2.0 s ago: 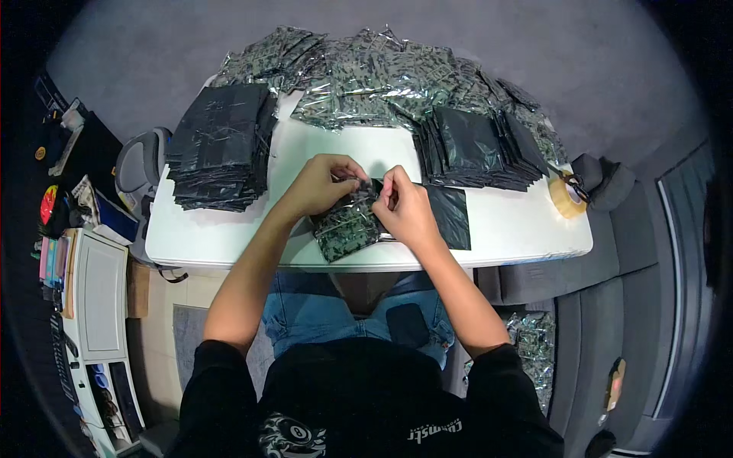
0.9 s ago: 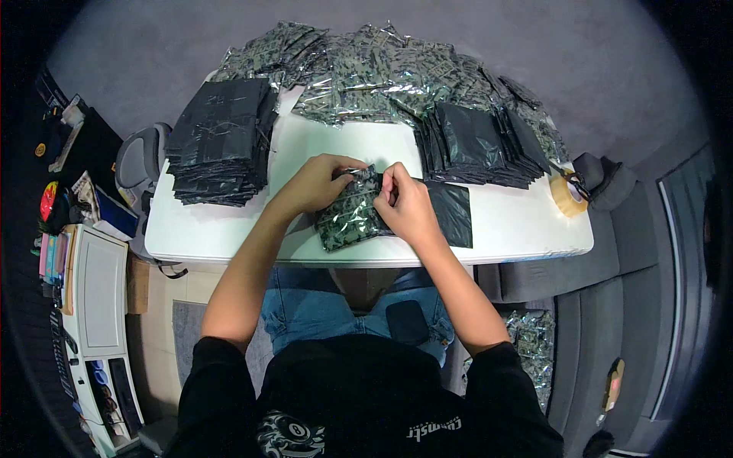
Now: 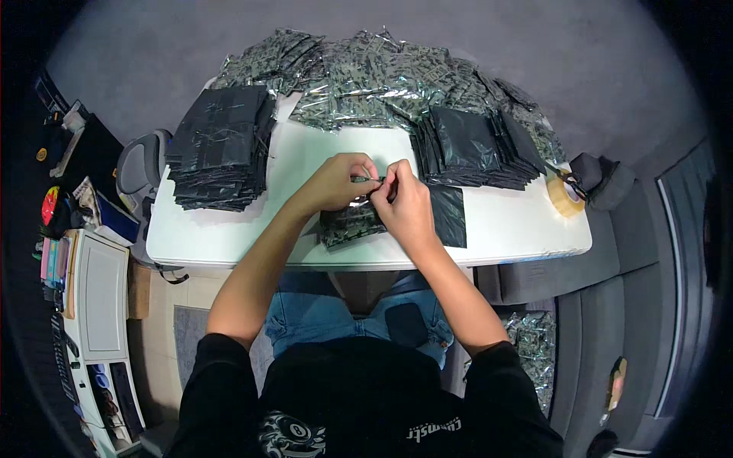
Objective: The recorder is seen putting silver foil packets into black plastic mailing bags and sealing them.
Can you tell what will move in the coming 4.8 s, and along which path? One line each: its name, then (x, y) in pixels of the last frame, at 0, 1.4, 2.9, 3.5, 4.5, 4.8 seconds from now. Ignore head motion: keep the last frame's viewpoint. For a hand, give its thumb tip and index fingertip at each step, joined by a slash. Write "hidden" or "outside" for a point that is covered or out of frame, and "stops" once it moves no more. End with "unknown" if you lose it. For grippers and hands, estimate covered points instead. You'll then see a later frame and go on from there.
silver foil packet with camouflage pattern: (352, 215) (350, 203) (312, 175) (316, 172) (325, 172) (332, 174)
black plastic mailing bag: (432, 214) (432, 212) (362, 141) (370, 140) (380, 143) (384, 137)
left hand: (372, 184)/(371, 178) (355, 194)/(351, 188) (318, 165)/(319, 162) (323, 163)/(317, 160) (332, 173)/(329, 179) (334, 185)/(329, 184)
right hand: (382, 187)/(393, 178) (376, 192)/(385, 185) (352, 184)/(359, 179) (350, 189)/(360, 178) (351, 174)/(364, 178) (355, 161)/(365, 165)

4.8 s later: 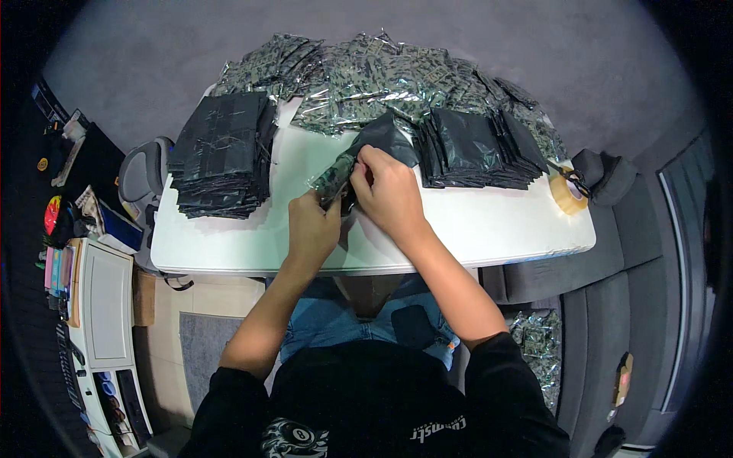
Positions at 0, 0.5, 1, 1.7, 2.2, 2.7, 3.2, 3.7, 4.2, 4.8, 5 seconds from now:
silver foil packet with camouflage pattern: (333, 180) (322, 177) (326, 176) (321, 168) (319, 174) (366, 173) (366, 144) hidden hidden hidden hidden
black plastic mailing bag: (384, 141) (372, 131) (383, 148) (384, 152) (379, 145) (372, 170) (369, 172) (373, 174) (353, 187) (359, 168) (365, 159)
left hand: (336, 191)/(330, 190) (326, 172)/(329, 174) (338, 183)/(336, 186) (340, 183)/(348, 182) (349, 185)/(347, 173) (336, 204)/(345, 184) (348, 165)/(358, 151) (346, 159)/(355, 145) (343, 159)/(344, 140) (329, 152)/(328, 135) (328, 144)/(331, 129)
right hand: (356, 166)/(366, 169) (357, 186)/(367, 191) (353, 184)/(363, 190) (346, 198)/(355, 200) (339, 182)/(348, 184) (374, 137)/(387, 147) (392, 150)/(384, 149) (400, 132)/(391, 131) (388, 150)/(390, 141) (408, 140)/(413, 131) (411, 137)/(417, 128)

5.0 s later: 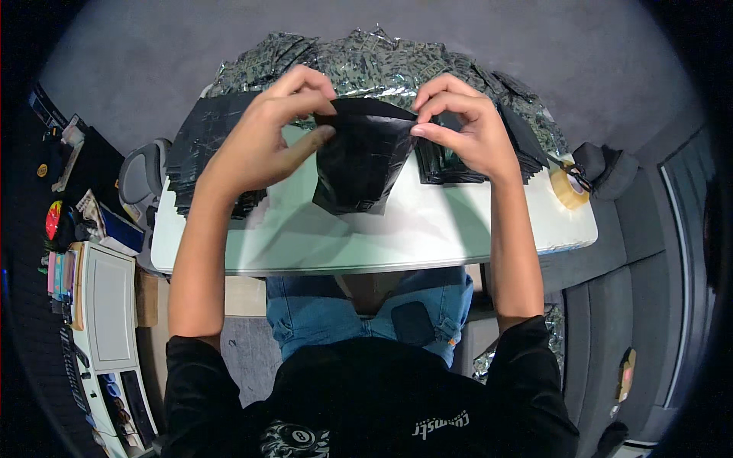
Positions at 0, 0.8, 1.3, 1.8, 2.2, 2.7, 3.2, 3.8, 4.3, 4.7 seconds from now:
black plastic mailing bag: (362, 157) (368, 150) (373, 164) (365, 182) (368, 219) (372, 186) (363, 194) (357, 198) (367, 201) (368, 202)
left hand: (325, 142)/(327, 127) (355, 142)/(332, 82) (355, 174)/(351, 152) (337, 200)/(338, 174) (350, 227)/(353, 185) (345, 210)/(344, 185) (345, 204)/(331, 162) (320, 191)/(318, 163) (323, 182)/(323, 160) (325, 163)/(331, 154)
right hand: (408, 134)/(414, 124) (374, 101)/(382, 98) (388, 135)/(397, 116) (405, 196)/(403, 162) (408, 237)/(400, 231) (408, 208)/(415, 197) (383, 158)/(390, 130) (395, 201)/(413, 190) (410, 222)/(418, 217) (406, 250)/(402, 247)

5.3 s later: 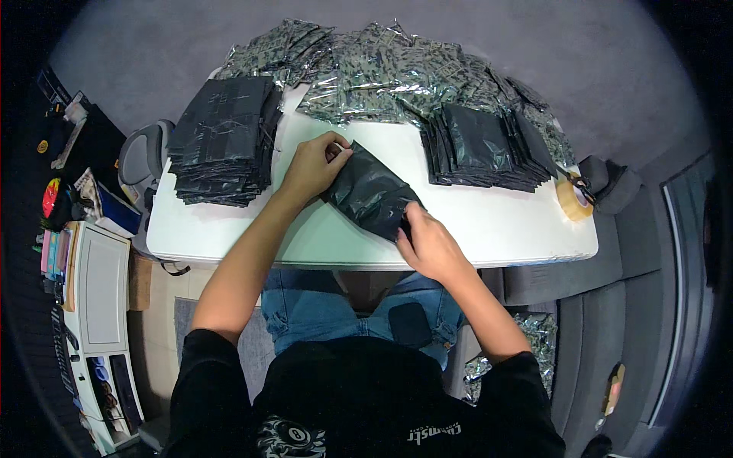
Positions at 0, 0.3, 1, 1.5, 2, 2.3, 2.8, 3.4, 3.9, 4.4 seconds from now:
black plastic mailing bag: (370, 194) (375, 195) (377, 190) (378, 190) (380, 194) (381, 191) (374, 184) (373, 179) (372, 175) (371, 172)
left hand: (345, 152)/(344, 147) (355, 147)/(357, 142) (360, 145)/(358, 143) (354, 149)/(351, 146) (356, 152)/(353, 148) (361, 158)/(357, 144) (396, 234)/(389, 214) (375, 231)/(382, 207) (377, 219)/(382, 208) (386, 214)/(391, 199)
right hand: (404, 232)/(406, 217) (389, 248)/(395, 238) (341, 246)/(348, 179) (346, 250)/(351, 179) (356, 257)/(359, 194) (346, 253)/(350, 189) (371, 266)/(385, 257) (367, 267)/(383, 250) (360, 265)/(378, 237) (355, 255)/(369, 228)

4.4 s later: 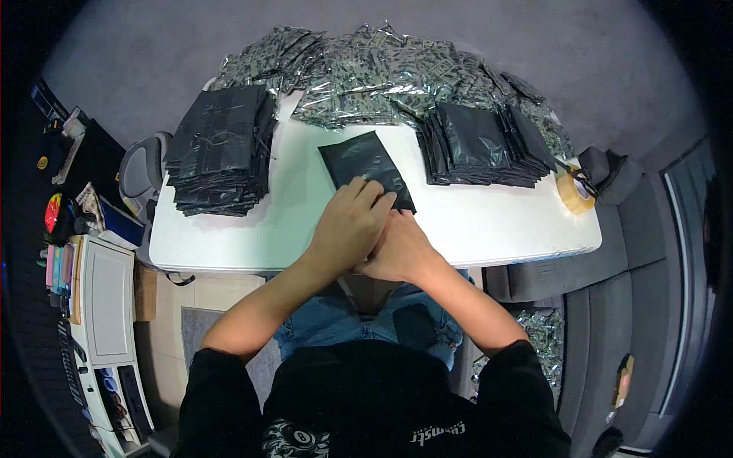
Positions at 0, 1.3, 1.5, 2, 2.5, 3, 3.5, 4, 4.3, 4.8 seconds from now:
black plastic mailing bag: (366, 175) (359, 173) (362, 173) (363, 182) (376, 183) (371, 205) (360, 207) (359, 193) stops
left hand: (383, 217)/(387, 202) (387, 218)/(395, 196) (374, 222)/(384, 198) (352, 191)/(356, 159) (343, 206)/(330, 189) (331, 210)/(330, 189) (335, 224)/(326, 194) (340, 202)/(346, 164) (345, 206)/(340, 170) (329, 205)/(324, 171)
right hand: (355, 259)/(367, 231) (344, 244)/(344, 220) (349, 241)/(352, 229) (383, 244)/(381, 232) (393, 215)/(397, 185) (400, 218)/(396, 186) (378, 206)/(368, 177) (374, 198)/(373, 164) (356, 198)/(360, 165) (374, 199)/(385, 167)

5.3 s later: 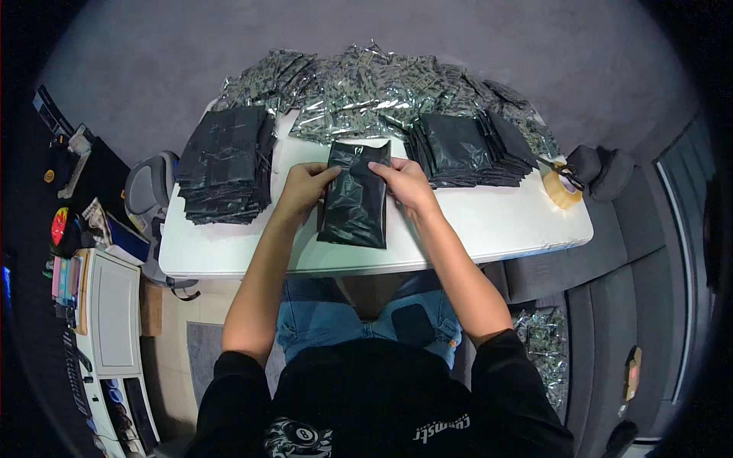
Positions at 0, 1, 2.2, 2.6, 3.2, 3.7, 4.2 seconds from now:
black plastic mailing bag: (355, 194) (371, 145) (384, 151) (365, 164) (363, 155) (361, 166) (343, 151)
left hand: (338, 168)/(337, 169) (323, 117)/(319, 120) (391, 199)/(380, 135) (351, 147)/(355, 149) (333, 137)/(332, 137) (338, 132)/(344, 135) (304, 118)/(316, 117)
right hand: (368, 164)/(372, 162) (394, 116)/(392, 121) (389, 130)/(372, 141) (394, 137)/(393, 119) (389, 133)/(388, 135) (381, 127)/(378, 128) (382, 190)/(378, 196)

